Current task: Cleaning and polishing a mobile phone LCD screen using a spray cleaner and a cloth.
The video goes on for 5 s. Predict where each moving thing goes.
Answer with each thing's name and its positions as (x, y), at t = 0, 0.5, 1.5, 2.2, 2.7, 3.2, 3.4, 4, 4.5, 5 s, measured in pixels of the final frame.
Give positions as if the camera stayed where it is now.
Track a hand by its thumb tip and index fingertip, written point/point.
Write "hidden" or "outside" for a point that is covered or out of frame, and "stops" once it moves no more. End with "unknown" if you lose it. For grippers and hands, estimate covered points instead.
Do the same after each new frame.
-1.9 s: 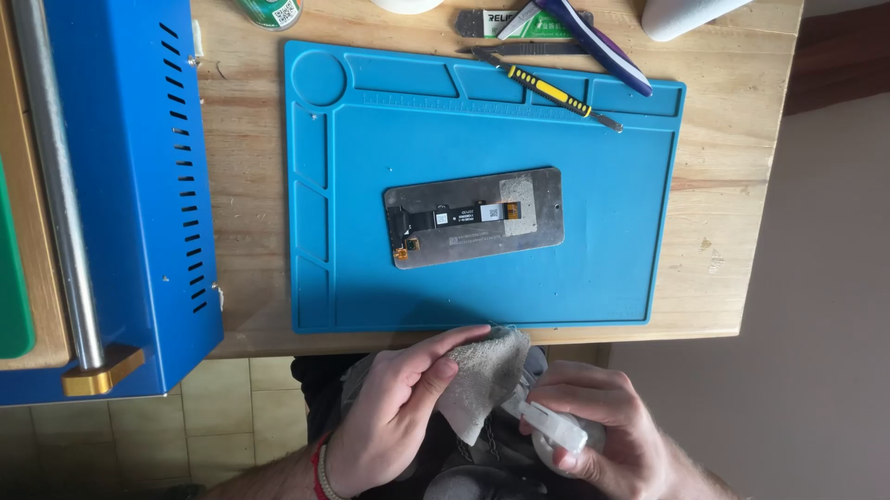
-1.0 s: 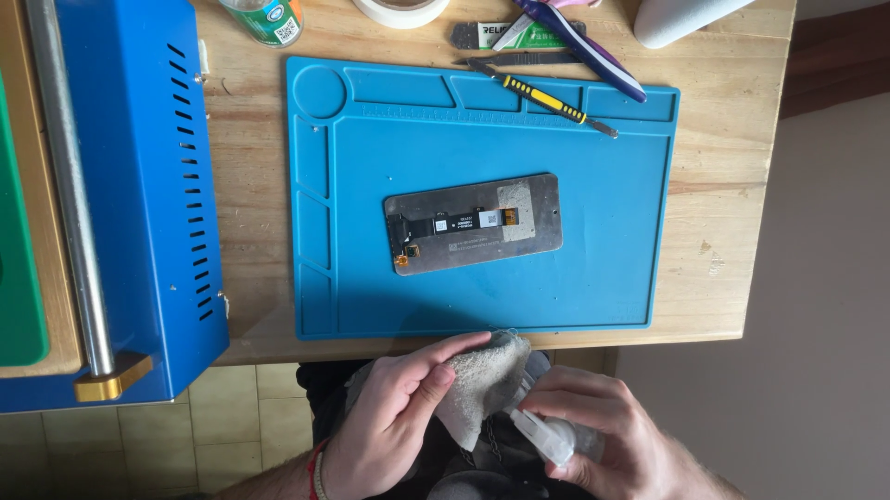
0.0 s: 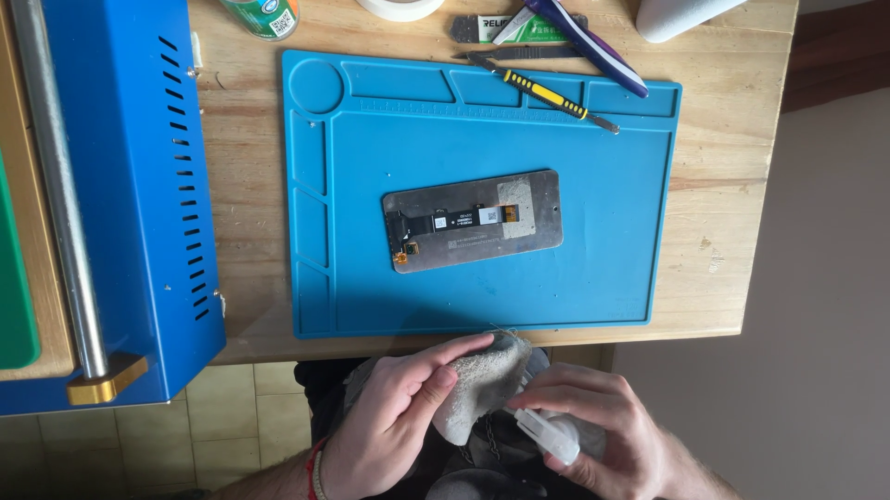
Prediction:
clear spray bottle with pink label: (562, 431) (557, 428) hidden outside stops
frayed grey-white cloth: (481, 382) (481, 384) (476, 391) (454, 392) (541, 278) (492, 248) (559, 227) (484, 240) (492, 236) (497, 257)
left hand: (455, 365)/(490, 336) (449, 365)/(490, 335) (475, 399)/(480, 360) (459, 404)/(465, 378) (417, 290)/(399, 249) (400, 265)/(379, 189) (401, 267)/(376, 189) (403, 267)/(380, 188) stops

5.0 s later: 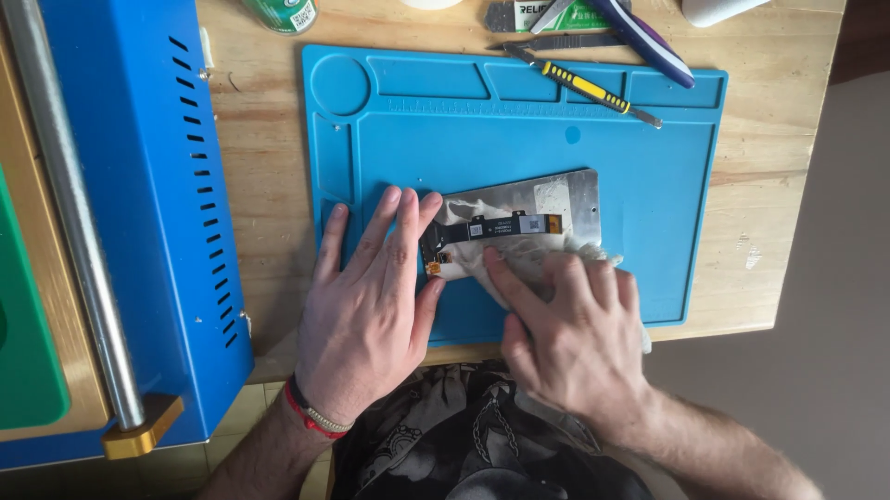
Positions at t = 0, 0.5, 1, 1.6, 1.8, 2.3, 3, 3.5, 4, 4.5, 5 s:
frayed grey-white cloth: (535, 264) (558, 223) (535, 228) (534, 233) (575, 209) (538, 190) (532, 199) (675, 241) (850, 358) (691, 281) (693, 261)
phone LCD screen with flex cable: (510, 225) (510, 225) (512, 223) (516, 225) (511, 225) (482, 214) (491, 220) (501, 227) (516, 223) (505, 219) (504, 220)
left hand: (441, 274)/(413, 198) (441, 274)/(415, 197) (442, 276)/(417, 196) (452, 276)/(383, 188) (451, 279)/(399, 200) (440, 282)/(432, 252) (441, 280)/(433, 249) (438, 284)/(427, 248) (495, 292)/(476, 243) (555, 332)/(519, 211) (555, 330)/(517, 213)
right hand: (501, 311)/(492, 244) (529, 295)/(533, 234) (496, 301)/(496, 242) (476, 289)/(479, 247) (594, 273)/(562, 223) (439, 286)/(431, 212) (433, 303)/(437, 203) (828, 239)/(778, 234) outside (566, 268)/(586, 227) (592, 240)/(589, 235)

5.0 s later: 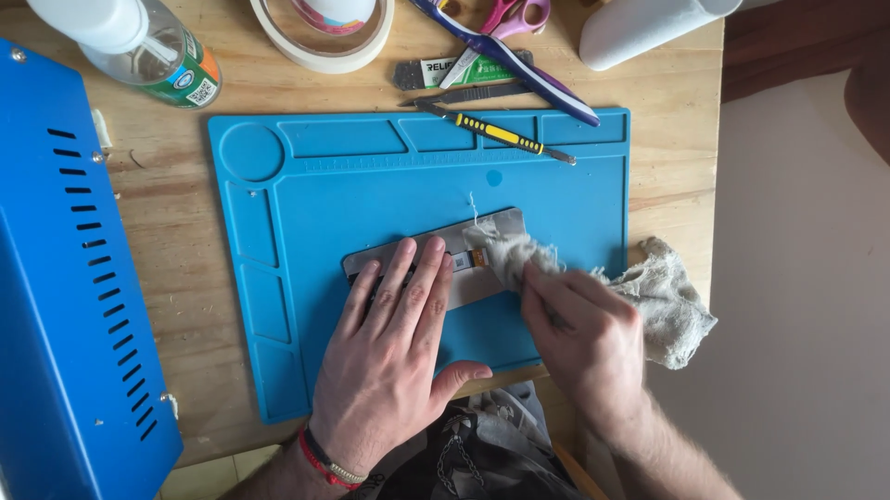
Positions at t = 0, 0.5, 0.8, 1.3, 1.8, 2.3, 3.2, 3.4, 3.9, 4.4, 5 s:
frayed grey-white cloth: (619, 289) (624, 296) (622, 309) (621, 308) (632, 293) (634, 291) (622, 309) (618, 310) (624, 316) (638, 342) (629, 361)
left hand: (498, 368)/(448, 257) (497, 366)/(448, 259) (493, 360)/(449, 257) (492, 356)/(450, 268) (495, 363)/(440, 307) (494, 365)/(442, 302) (494, 377)/(441, 300) (493, 376)/(441, 296) (487, 376)/(440, 297) (484, 365)/(445, 283) (395, 329)/(368, 268)
right hand: (526, 274)/(523, 269) (514, 286)/(506, 251) (517, 327)/(511, 287) (512, 312)/(498, 268) (521, 280)/(512, 238) (514, 263)/(502, 218) (513, 318)/(493, 281) (479, 320)/(473, 266) (530, 350)/(505, 298) (614, 485)/outside (497, 306)/(476, 288)

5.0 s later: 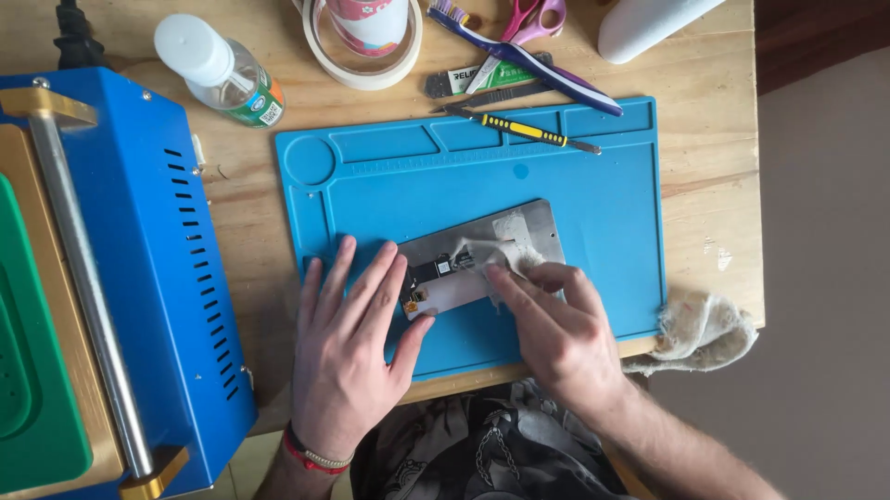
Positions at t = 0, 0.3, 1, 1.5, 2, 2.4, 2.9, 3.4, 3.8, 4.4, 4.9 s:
frayed grey-white cloth: (661, 340) (500, 305) (469, 299) (553, 287) (505, 281) (490, 287) (474, 291) (472, 278) (417, 250) (527, 306) (560, 276)
left hand: (431, 314)/(405, 257) (420, 315)/(408, 264) (417, 318)/(407, 256) (422, 313)/(408, 257) (424, 315)/(410, 258) (422, 316)/(411, 256) (422, 314)/(409, 256) (424, 314)/(409, 258) (414, 318)/(406, 280) (423, 314)/(407, 278) (533, 354)/(487, 252)
right hand: (527, 293)/(505, 275) (425, 395)/(433, 293) (421, 413)/(458, 306) (510, 377)/(537, 285) (465, 389)/(500, 290) (461, 395)/(490, 303) (451, 407)/(488, 318) (455, 356)/(481, 295) (419, 291)/(417, 247) (544, 248)/(545, 209) (539, 316)/(558, 259)

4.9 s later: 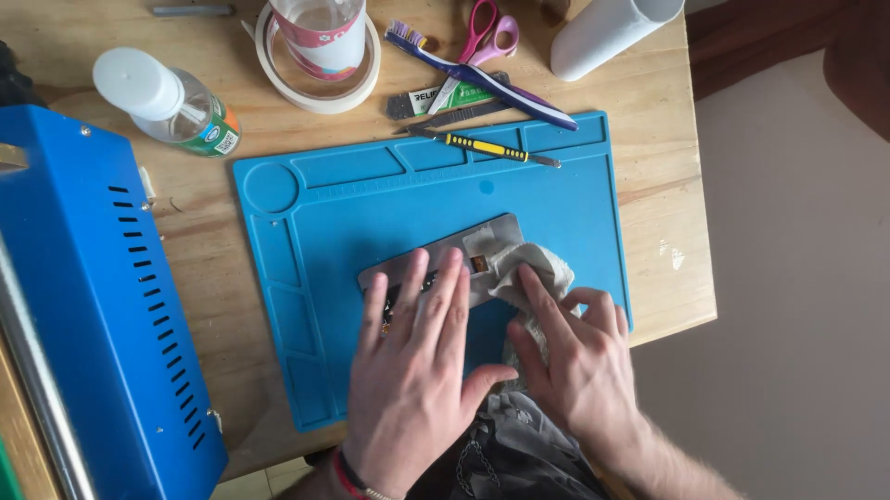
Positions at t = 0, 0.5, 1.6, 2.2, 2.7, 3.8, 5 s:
frayed grey-white cloth: (531, 285) (531, 282) (543, 305) (555, 257) (517, 293) (545, 248) (529, 210)
left hand: (512, 365)/(460, 267) (522, 356)/(471, 262) (512, 355)/(475, 266) (514, 349)/(479, 263) (500, 348)/(478, 265) (510, 351)/(479, 264) (512, 349)/(478, 266)
right hand: (514, 326)/(529, 269) (496, 386)/(537, 265) (556, 337)/(551, 302) (545, 284)/(526, 253) (511, 330)/(484, 303) (541, 292)/(519, 248) (523, 257)/(507, 213)

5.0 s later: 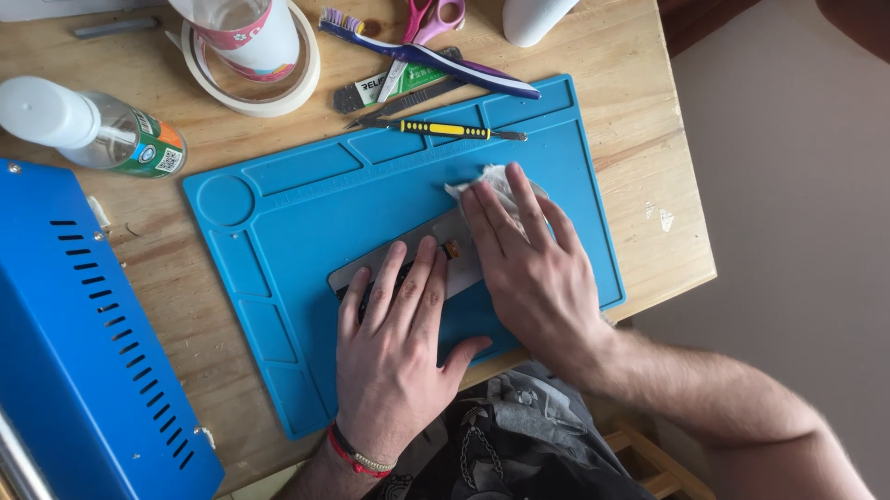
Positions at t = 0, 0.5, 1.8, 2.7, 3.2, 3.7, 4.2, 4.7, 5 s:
frayed grey-white cloth: (494, 192) (473, 201) (460, 319) (419, 253) (385, 352) (404, 331) (406, 340) (420, 339) (414, 343)
left hand: (493, 337)/(445, 256) (498, 336)/(444, 256) (359, 355)/(334, 310) (392, 352)/(339, 316) (386, 365)/(347, 297) stops
right hand: (494, 241)/(470, 197) (465, 247)/(430, 218) (336, 401)/(328, 286) (429, 272)/(401, 222) (407, 359)/(386, 346) (416, 347)/(388, 339) (410, 348)/(383, 331) (425, 342)/(399, 329) (408, 340)/(398, 333)

